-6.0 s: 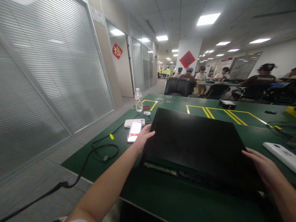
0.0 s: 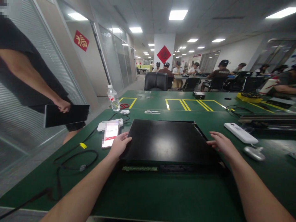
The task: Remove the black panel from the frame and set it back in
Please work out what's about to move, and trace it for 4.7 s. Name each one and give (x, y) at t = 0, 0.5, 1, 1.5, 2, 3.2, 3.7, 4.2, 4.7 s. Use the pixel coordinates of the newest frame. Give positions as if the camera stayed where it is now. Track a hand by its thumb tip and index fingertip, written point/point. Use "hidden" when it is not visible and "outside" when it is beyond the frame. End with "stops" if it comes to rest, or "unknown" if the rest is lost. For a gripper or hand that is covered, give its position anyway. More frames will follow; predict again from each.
left hand: (132, 138)/(132, 133) (135, 139)/(134, 135) (134, 138)/(133, 134) (133, 137)/(133, 133) (133, 141)/(133, 138) (127, 142)/(127, 146) (131, 136)/(125, 139) (132, 136)/(128, 131) (134, 136)/(135, 132)
right hand: (210, 135)/(208, 133) (208, 136)/(207, 137) (207, 138)/(207, 139) (207, 139)/(207, 140) (209, 139)/(207, 140) (211, 145)/(207, 141) (212, 145)/(207, 141) (213, 145)/(205, 141) (212, 145)/(204, 140)

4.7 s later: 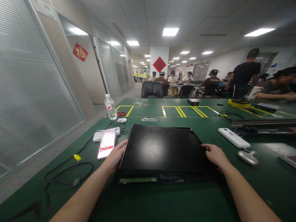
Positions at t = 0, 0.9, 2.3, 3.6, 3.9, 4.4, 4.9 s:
black flat panel: (164, 147) (164, 144) (228, 133) (203, 126) (178, 132) (158, 144) (160, 146)
left hand: (131, 145)/(132, 140) (132, 144)/(132, 134) (139, 159)/(142, 153) (132, 142)/(132, 139) (121, 136)/(129, 135) (119, 141)/(122, 132) (123, 146)/(124, 138)
right hand: (208, 152)/(201, 146) (202, 142)/(201, 144) (235, 143)/(248, 146) (225, 139)/(229, 138) (219, 140)/(213, 134) (200, 149)/(193, 141) (204, 143)/(201, 141)

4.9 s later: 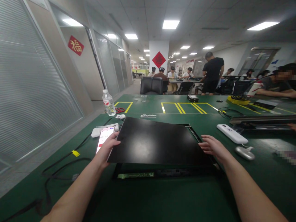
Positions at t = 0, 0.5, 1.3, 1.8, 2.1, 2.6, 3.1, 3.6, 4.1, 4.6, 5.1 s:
black flat panel: (158, 142) (160, 142) (163, 144) (163, 145) (163, 145) (163, 143) (163, 146) stops
left hand: (121, 142)/(122, 134) (125, 143)/(126, 134) (130, 147)/(129, 138) (131, 148)/(131, 139) (132, 146)/(132, 138) (131, 142)/(131, 136) (130, 145)/(129, 142) (129, 148)/(129, 145) (129, 148)/(129, 146) (129, 149)/(129, 144) (125, 148)/(125, 143)
right hand: (203, 139)/(200, 137) (204, 138)/(202, 137) (202, 141)/(201, 141) (201, 143)/(200, 143) (201, 142)/(201, 144) (203, 143)/(202, 143) (203, 142)/(202, 144) (204, 142)/(202, 143) (204, 141)/(202, 143) (204, 143)/(202, 144) (207, 141)/(205, 141)

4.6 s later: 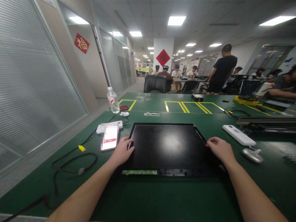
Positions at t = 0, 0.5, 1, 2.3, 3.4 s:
left hand: (133, 146)/(133, 141) (129, 145)/(129, 140) (127, 147)/(126, 151) (130, 138)/(126, 140) (135, 139)/(134, 134)

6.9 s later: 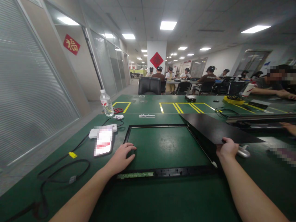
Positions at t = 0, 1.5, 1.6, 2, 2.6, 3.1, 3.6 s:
black flat panel: (215, 128) (164, 136) (162, 136) (155, 139) (155, 139) (160, 142) (162, 143)
left hand: (135, 154)/(137, 150) (118, 140)/(122, 134) (116, 141)/(121, 133) (116, 140)/(120, 130) (120, 141)/(124, 130) (126, 144)/(129, 134) (128, 145)/(131, 135)

